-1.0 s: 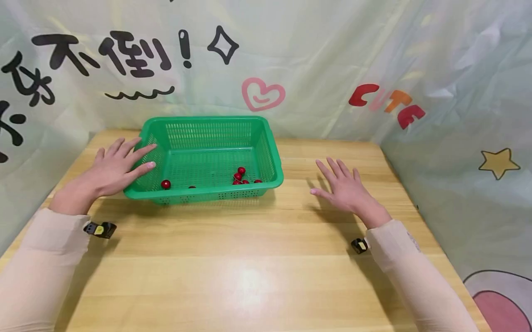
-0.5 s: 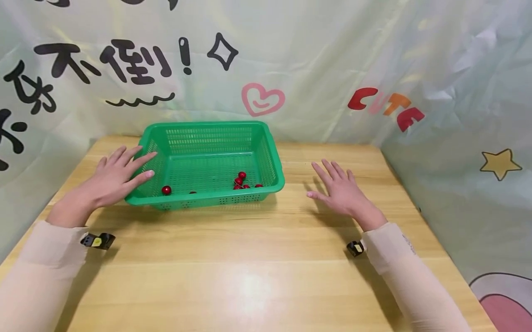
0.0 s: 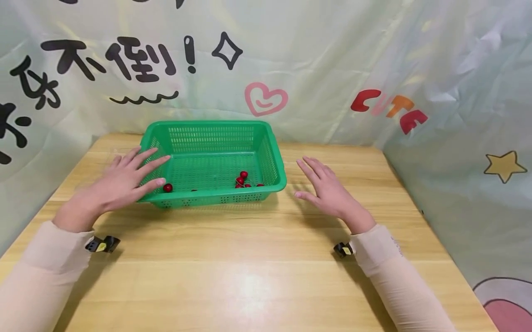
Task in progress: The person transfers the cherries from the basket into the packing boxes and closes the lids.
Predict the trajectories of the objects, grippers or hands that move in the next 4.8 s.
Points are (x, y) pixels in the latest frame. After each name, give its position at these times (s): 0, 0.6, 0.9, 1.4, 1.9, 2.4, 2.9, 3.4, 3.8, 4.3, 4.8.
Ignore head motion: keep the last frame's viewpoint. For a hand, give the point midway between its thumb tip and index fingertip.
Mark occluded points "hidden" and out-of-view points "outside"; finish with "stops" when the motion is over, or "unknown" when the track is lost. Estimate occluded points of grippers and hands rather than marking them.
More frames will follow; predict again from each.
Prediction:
green plastic basket: (211, 162) (210, 163) (215, 164) (225, 170) (235, 175) (241, 176) (248, 179) (259, 182) (268, 184) (280, 186) (286, 187)
left hand: (168, 169) (182, 186) (188, 193) (190, 202) (197, 205) (206, 213) (222, 225) (213, 209) (222, 218) (241, 233) (257, 244)
right hand: (301, 178) (278, 189) (286, 187) (306, 181) (315, 176) (295, 190) (290, 207) (305, 206) (318, 201) (332, 193) (340, 175)

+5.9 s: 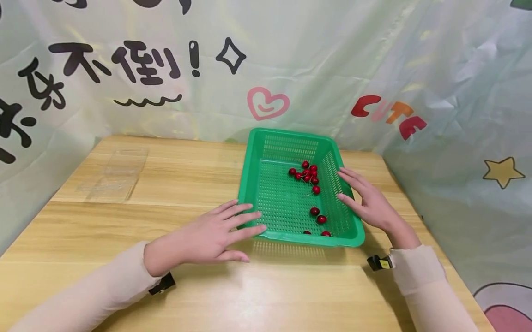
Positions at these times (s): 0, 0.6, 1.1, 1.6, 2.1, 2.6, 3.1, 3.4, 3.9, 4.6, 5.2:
clear plastic clamshell box: (114, 175) (114, 175) (114, 175) (118, 172) (127, 174) (138, 182) (158, 186) (179, 186) (203, 188) (210, 187) (209, 181)
left hand: (261, 244) (206, 208) (156, 187) (127, 184) (141, 191) (163, 201) (183, 209) (197, 212) (211, 217) (217, 208) (248, 164)
right hand: (344, 185) (351, 187) (354, 184) (353, 183) (354, 184) (355, 187) (352, 190) (352, 190) (351, 191) (347, 191) (346, 191)

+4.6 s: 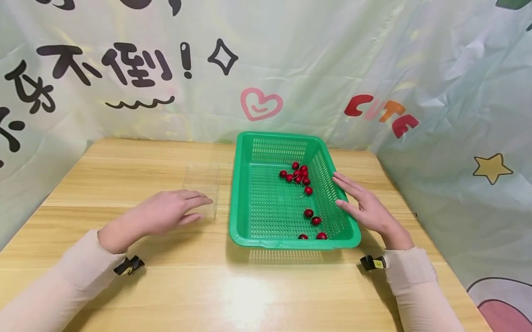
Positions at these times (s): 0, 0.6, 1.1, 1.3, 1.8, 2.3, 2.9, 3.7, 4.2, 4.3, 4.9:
red cherry: (283, 174) (283, 174) (283, 174) (283, 174) (283, 174) (283, 174) (283, 174) hidden hidden hidden (298, 169)
left hand: (211, 210) (240, 165) (277, 137) (288, 129) (304, 131) (304, 148) (301, 162) (292, 176) (288, 181) (289, 180) (303, 173)

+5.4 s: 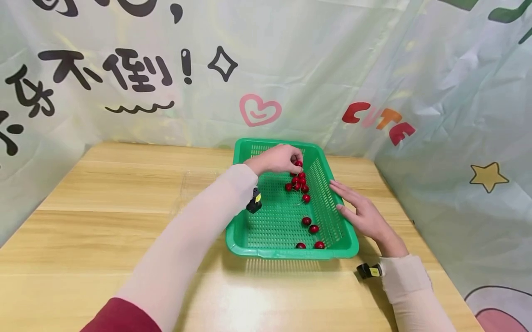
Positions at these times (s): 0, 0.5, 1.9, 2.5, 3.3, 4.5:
red cherry: (298, 163) (296, 157) (229, 169) (195, 180) (186, 205) (185, 220)
left hand: (306, 169) (304, 162) (235, 171) (201, 183) (193, 211) (191, 226)

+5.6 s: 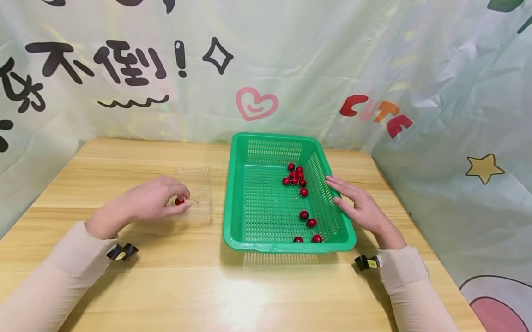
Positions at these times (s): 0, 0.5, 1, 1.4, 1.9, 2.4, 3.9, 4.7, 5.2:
left hand: (192, 205) (216, 181) (254, 161) (281, 145) (299, 141) (304, 154) (297, 182) (292, 189) (291, 185)

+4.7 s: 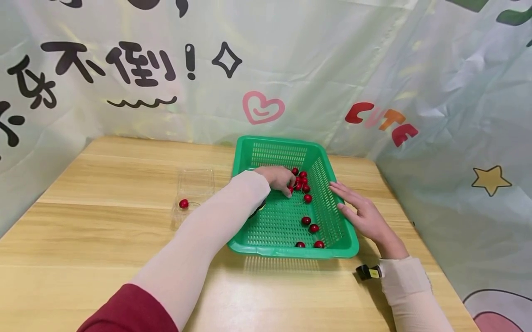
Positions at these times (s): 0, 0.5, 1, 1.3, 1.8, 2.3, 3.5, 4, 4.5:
red cherry: (290, 189) (292, 185) (294, 182) (296, 180) (297, 169) (301, 166) (257, 161) (223, 170) (197, 183)
left hand: (296, 193) (295, 189) (297, 186) (299, 184) (304, 175) (307, 171) (264, 162) (231, 169) (204, 185)

